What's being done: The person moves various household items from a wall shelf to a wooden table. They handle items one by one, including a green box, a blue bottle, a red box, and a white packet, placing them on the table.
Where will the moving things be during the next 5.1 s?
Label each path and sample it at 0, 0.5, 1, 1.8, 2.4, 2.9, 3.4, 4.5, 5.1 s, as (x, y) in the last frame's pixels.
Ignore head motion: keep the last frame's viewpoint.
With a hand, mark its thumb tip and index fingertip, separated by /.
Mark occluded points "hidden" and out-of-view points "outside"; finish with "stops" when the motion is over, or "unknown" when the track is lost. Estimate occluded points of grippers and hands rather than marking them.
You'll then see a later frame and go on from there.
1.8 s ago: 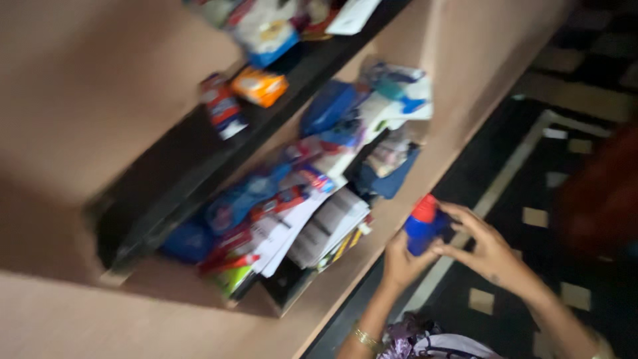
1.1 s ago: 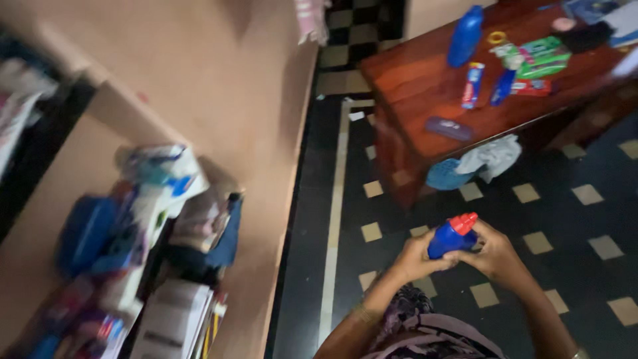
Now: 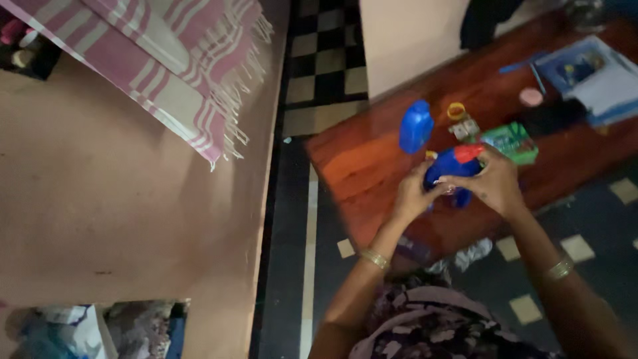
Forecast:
dark blue cleaner bottle with red cap: (452, 168) (459, 122) (443, 124) (457, 113) stops
left hand: (449, 188)/(433, 162) (437, 169)/(426, 164) (429, 176)/(416, 170) (433, 187)/(420, 181) (409, 212)/(404, 195) (376, 261)/(369, 247) (335, 279)/(318, 270) outside outside
right hand: (444, 181)/(462, 156) (449, 134)/(467, 121) (436, 134)/(451, 115) (458, 153)/(464, 141) (405, 229)/(406, 213) (372, 284)/(368, 268) (382, 315)/(378, 301) outside outside

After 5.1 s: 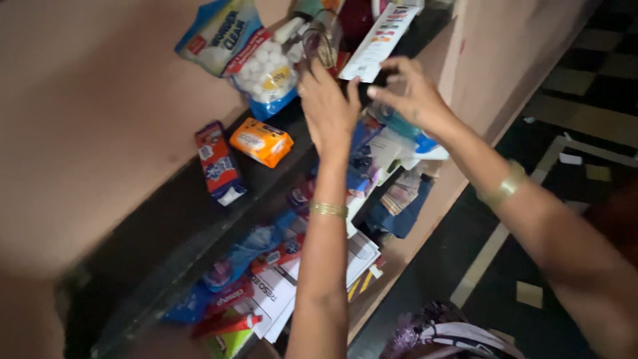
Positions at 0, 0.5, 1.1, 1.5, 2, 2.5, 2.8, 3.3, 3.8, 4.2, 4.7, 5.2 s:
toothbrush multipack: (379, 42) (383, 41) (441, 59) (575, 123) outside outside outside outside outside outside outside outside
left hand: (355, 79)/(312, 58) (352, 83)/(323, 51) (357, 76)/(355, 73) (543, 128)/(540, 128) outside outside outside outside outside outside outside outside
right hand: (372, 93)/(384, 64) (381, 41)/(408, 19) (446, 60)/(480, 21) (562, 154)/(561, 139) outside outside outside outside outside outside outside outside

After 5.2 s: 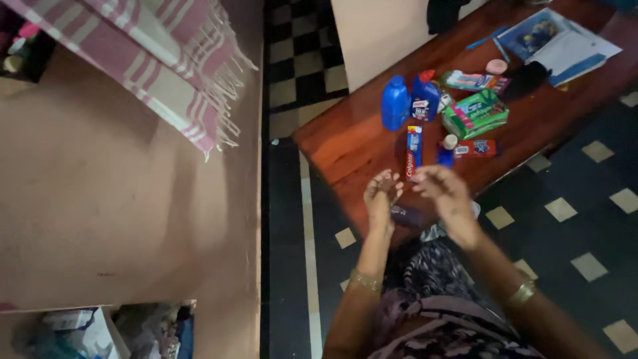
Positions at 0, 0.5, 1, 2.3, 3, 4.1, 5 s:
orange Santoor soap bar: outside outside outside outside outside (405, 253) (408, 158)
red and blue detergent bar packet: hidden hidden hidden hidden hidden (330, 300) (351, 153)
left hand: (389, 177)/(389, 172) (344, 238)/(341, 232) (258, 327)/(253, 319) unknown
right hand: (422, 178)/(418, 172) (364, 254)/(359, 249) (304, 323)/(297, 318) outside outside (403, 261)/(424, 231) (404, 177)/(422, 162)

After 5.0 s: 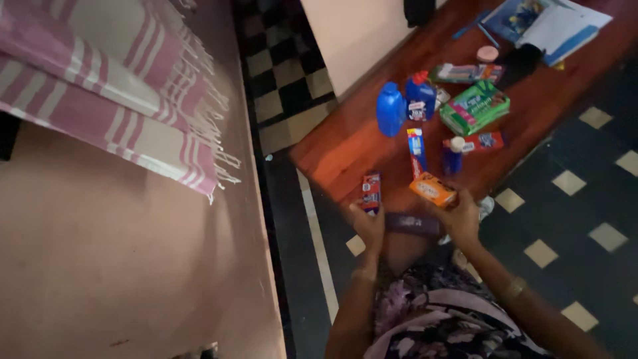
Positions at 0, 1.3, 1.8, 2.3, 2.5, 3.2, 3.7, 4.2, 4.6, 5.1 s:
orange Santoor soap bar: (434, 189) (394, 150) (408, 148) (400, 155) stops
red and blue detergent bar packet: (371, 192) (376, 152) (385, 158) stops
left hand: (379, 202)/(362, 201) (388, 195)/(365, 189) (385, 199)/(361, 197) (391, 208)/(371, 203) (373, 222)/(351, 221) (311, 335)/(284, 335) outside unknown
right hand: (428, 202)/(447, 184) (391, 178)/(403, 158) (406, 171)/(418, 155) (397, 211)/(398, 201) (380, 228)/(381, 217) (324, 325)/(322, 316) outside outside outside outside

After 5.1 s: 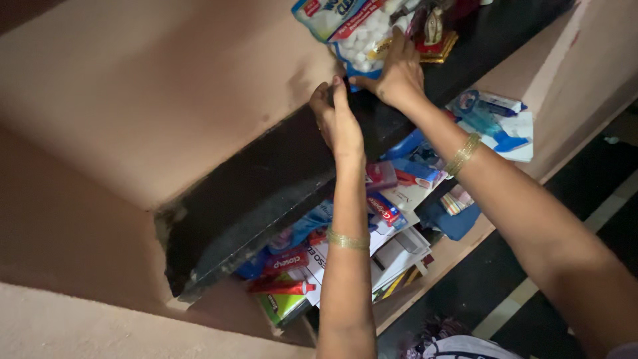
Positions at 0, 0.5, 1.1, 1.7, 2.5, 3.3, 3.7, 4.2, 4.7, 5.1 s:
Wonder Clean mothball bag: (354, 30) (333, 47) (339, 79) (435, 125) outside outside hidden hidden outside outside
left hand: (336, 79)/(327, 85) (327, 84)/(305, 91) (352, 85)/(326, 84) (442, 154)/(401, 131) outside outside outside outside outside outside
right hand: (354, 84)/(399, 28) (345, 102)/(384, 43) (362, 134)/(395, 77) (441, 208)/(492, 145) outside outside unknown

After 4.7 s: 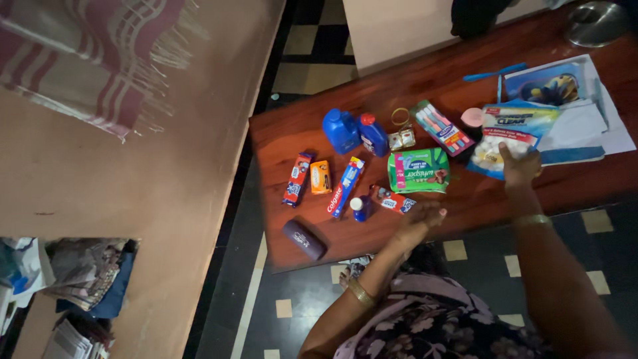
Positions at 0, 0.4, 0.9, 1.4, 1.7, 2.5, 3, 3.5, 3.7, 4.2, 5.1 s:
Wonder Clean mothball bag: (510, 140) (498, 142) (493, 177) (493, 177) (493, 177) (493, 177) hidden hidden hidden hidden hidden
left hand: (444, 212)/(440, 205) (443, 216)/(439, 210) (426, 237)/(430, 225) (320, 249)/(323, 241) (290, 272)/(295, 262) (197, 358)/(203, 344) outside outside outside outside outside
right hand: (496, 142)/(525, 146) (499, 148)/(515, 143) (472, 187)/(480, 182) (356, 286)/(357, 272) (281, 326)/(286, 309) outside outside outside outside outside outside

